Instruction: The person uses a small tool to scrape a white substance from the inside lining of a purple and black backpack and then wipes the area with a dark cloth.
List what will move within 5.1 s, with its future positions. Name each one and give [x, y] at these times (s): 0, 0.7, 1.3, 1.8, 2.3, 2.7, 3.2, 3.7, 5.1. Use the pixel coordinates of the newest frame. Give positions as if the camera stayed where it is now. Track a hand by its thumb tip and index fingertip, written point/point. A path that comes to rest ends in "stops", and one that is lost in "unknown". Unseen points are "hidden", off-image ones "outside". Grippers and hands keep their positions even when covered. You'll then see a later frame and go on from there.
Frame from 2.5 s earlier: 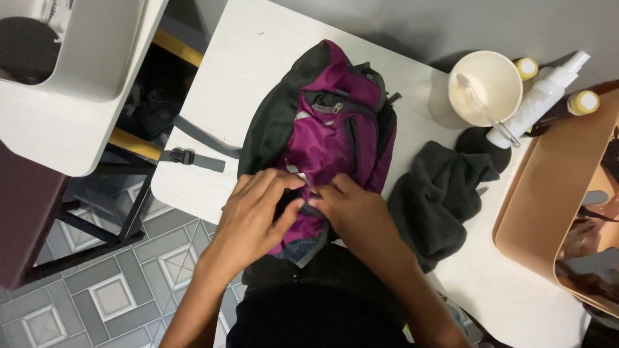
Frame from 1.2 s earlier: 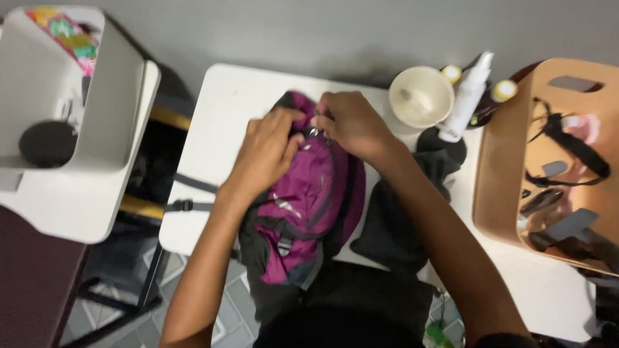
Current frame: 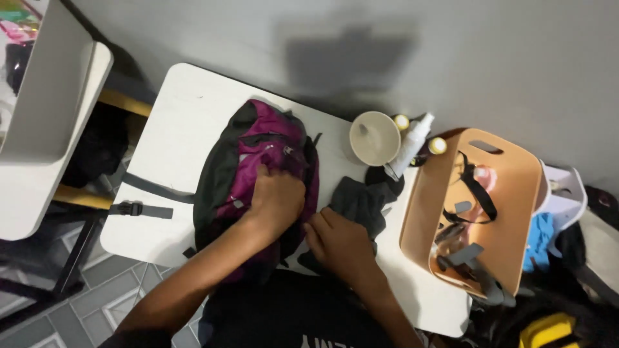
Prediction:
purple and black backpack: [256, 189] [278, 170] [281, 178] [274, 176] [257, 181] [276, 189] [276, 186] [278, 185] [284, 191]
small toothbrush: [380, 155] [380, 155] [380, 155] [380, 155] [380, 155] [380, 155] [380, 155] [377, 137] [312, 175]
left hand: [300, 188]/[290, 190] [276, 178]/[261, 175] [205, 124]/[196, 129] [212, 172]/[217, 171] [183, 166]/[195, 167] [206, 170]/[222, 170] [208, 178]/[232, 171] [213, 172]/[207, 186] [243, 139]/[264, 142]
right hand: [306, 225]/[315, 228] [262, 245]/[287, 226] [303, 218]/[312, 221] [259, 244]/[239, 222] [268, 221]/[255, 204] [273, 222]/[266, 167] [297, 163]/[276, 142] [379, 142]/[384, 138] [324, 180]/[319, 168]

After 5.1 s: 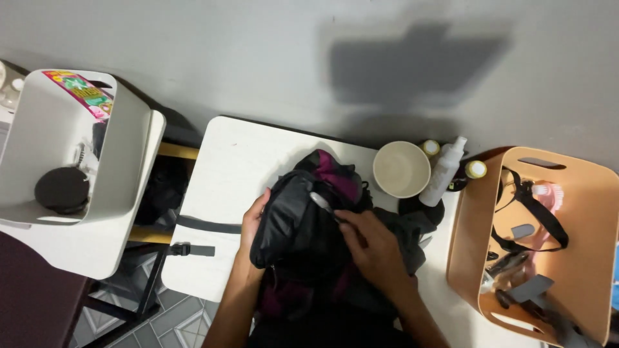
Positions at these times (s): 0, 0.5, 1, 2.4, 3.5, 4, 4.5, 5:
small toothbrush: [337, 215] [309, 238] [328, 212] [322, 201] [319, 208] [303, 225] [412, 177] [404, 182]
left hand: [268, 187]/[289, 186] [270, 190]/[284, 197] [268, 199]/[284, 198] [258, 197]/[295, 186] [275, 189]/[286, 182] [272, 190]/[286, 182] [273, 253]/[265, 231] [241, 227]/[264, 214]
right hand: [345, 223]/[339, 211] [319, 245]/[314, 238] [327, 227]/[327, 225] [320, 224]/[324, 229] [319, 228]/[320, 229] [310, 237]/[313, 241] [419, 189]/[416, 188] [402, 195]/[403, 191]

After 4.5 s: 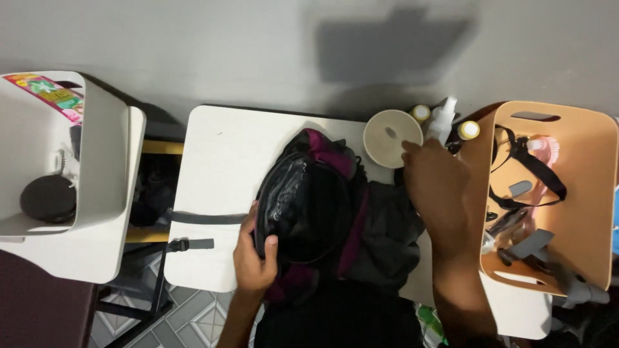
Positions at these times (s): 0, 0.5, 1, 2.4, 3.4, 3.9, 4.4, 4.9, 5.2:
purple and black backpack: [311, 213] [304, 211] [303, 213] [300, 209] [303, 210] [301, 208] [299, 215] stops
small toothbrush: [404, 145] [394, 152] [299, 198] [282, 227] [303, 199] [292, 202] [309, 192] [400, 155] [398, 162]
left hand: [269, 237]/[258, 216] [234, 215]/[257, 200] [235, 215]/[260, 198] [228, 206]/[257, 194] [226, 204]/[250, 192] [229, 203]/[254, 192] [236, 195]/[234, 179] [268, 149]/[263, 162] [263, 168]/[252, 181]
right hand: [412, 155]/[408, 156] [394, 163]/[396, 159] [304, 218]/[301, 212] [294, 232]/[304, 232] [298, 225]/[311, 222] [296, 208]/[303, 207] [317, 201]/[321, 197] [402, 163]/[400, 150] [401, 162]/[405, 161]

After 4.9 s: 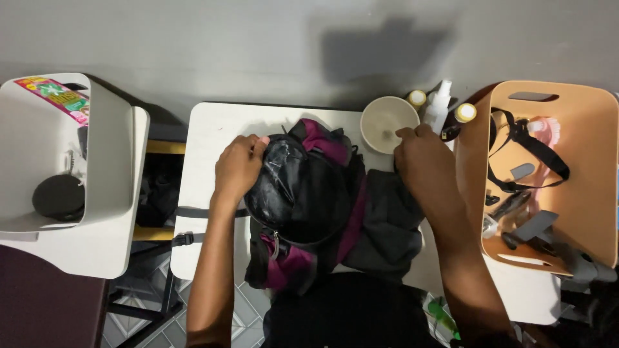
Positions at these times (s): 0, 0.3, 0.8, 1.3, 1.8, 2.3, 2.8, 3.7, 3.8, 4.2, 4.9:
purple and black backpack: [305, 203] [303, 202] [303, 199] [302, 198] [303, 204] [300, 200] [296, 198] [297, 199] [297, 204] [292, 206] [297, 203]
small toothbrush: [399, 139] [398, 146] [294, 208] [296, 195] [300, 196] [287, 205] [293, 189] [291, 204] [300, 192] [308, 172] [300, 196]
left hand: [268, 138]/[264, 152] [263, 156]/[254, 170] [246, 167]/[258, 166] [246, 165]/[258, 166] [242, 164]/[245, 175] [273, 215]/[255, 223] [255, 225]/[257, 222] [250, 227]/[251, 225] [250, 228]/[251, 224] [282, 160]/[268, 134] [274, 137]/[270, 141]
right hand: [401, 147]/[399, 134] [400, 145]/[404, 145] [315, 216]/[302, 203] [308, 205]/[309, 200] [309, 203]/[312, 204] [303, 213]/[292, 207] [303, 213]/[308, 208] [301, 206]/[311, 207] [300, 204]/[308, 201] [313, 192]/[313, 187] [308, 203]/[315, 204]

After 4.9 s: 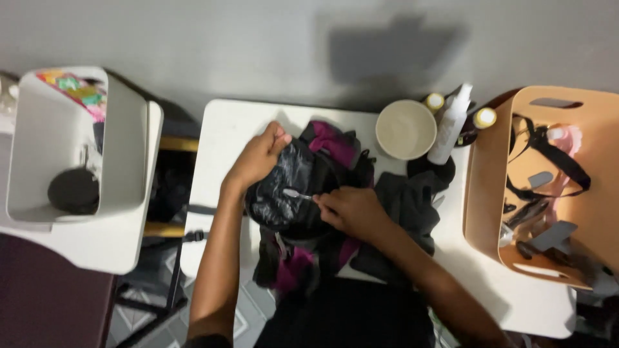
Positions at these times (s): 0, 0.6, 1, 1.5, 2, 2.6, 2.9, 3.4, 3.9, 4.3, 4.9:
small toothbrush: [311, 198] [342, 167] [401, 142] [412, 143] [317, 212] [313, 207] [317, 200] [402, 153] [415, 138] [328, 192] [335, 185]
left hand: [287, 138]/[283, 142] [281, 140]/[280, 142] [262, 167]/[243, 170] [256, 169]/[254, 180] [276, 181]/[268, 191] [286, 192]/[281, 197] [256, 178]/[257, 185] [245, 179]/[248, 182] [254, 174]/[257, 177] [262, 181]/[262, 182] [272, 182]/[270, 183]
right hand: [319, 206]/[325, 207] [354, 187]/[357, 182] [411, 155]/[411, 141] [421, 142]/[425, 148] [335, 217]/[329, 213] [330, 211]/[322, 202] [326, 210]/[326, 206] [402, 167]/[403, 159] [419, 148]/[416, 142] [354, 205]/[341, 194] [344, 201]/[354, 198]

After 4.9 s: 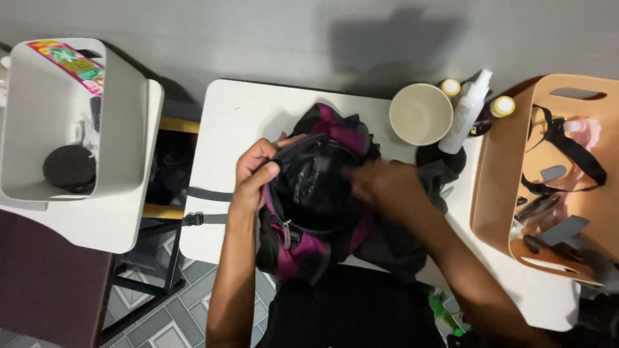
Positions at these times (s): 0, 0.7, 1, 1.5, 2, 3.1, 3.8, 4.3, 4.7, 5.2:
purple and black backpack: [317, 191] [319, 192] [316, 188] [306, 185] [306, 189] [322, 192] [318, 196] [313, 193] [317, 193] [312, 188]
small toothbrush: [340, 170] [431, 120] [421, 130] [347, 195] [348, 168] [349, 203] [343, 215] [336, 213] [415, 125] [350, 194]
left hand: [278, 162]/[275, 165] [269, 165]/[266, 166] [265, 164]/[265, 165] [265, 158]/[266, 162] [277, 163]/[273, 164] [286, 163]/[282, 163] [286, 167]/[282, 167] [285, 173]/[275, 173] [287, 212]/[262, 211] [273, 218]/[260, 223]
right hand: [349, 187]/[359, 184] [429, 135]/[426, 135] [423, 139]/[421, 137] [374, 201]/[363, 192] [360, 185]/[354, 176] [369, 205]/[368, 200] [360, 211]/[358, 206] [357, 208]/[350, 202] [427, 139]/[421, 126] [380, 207]/[369, 191]

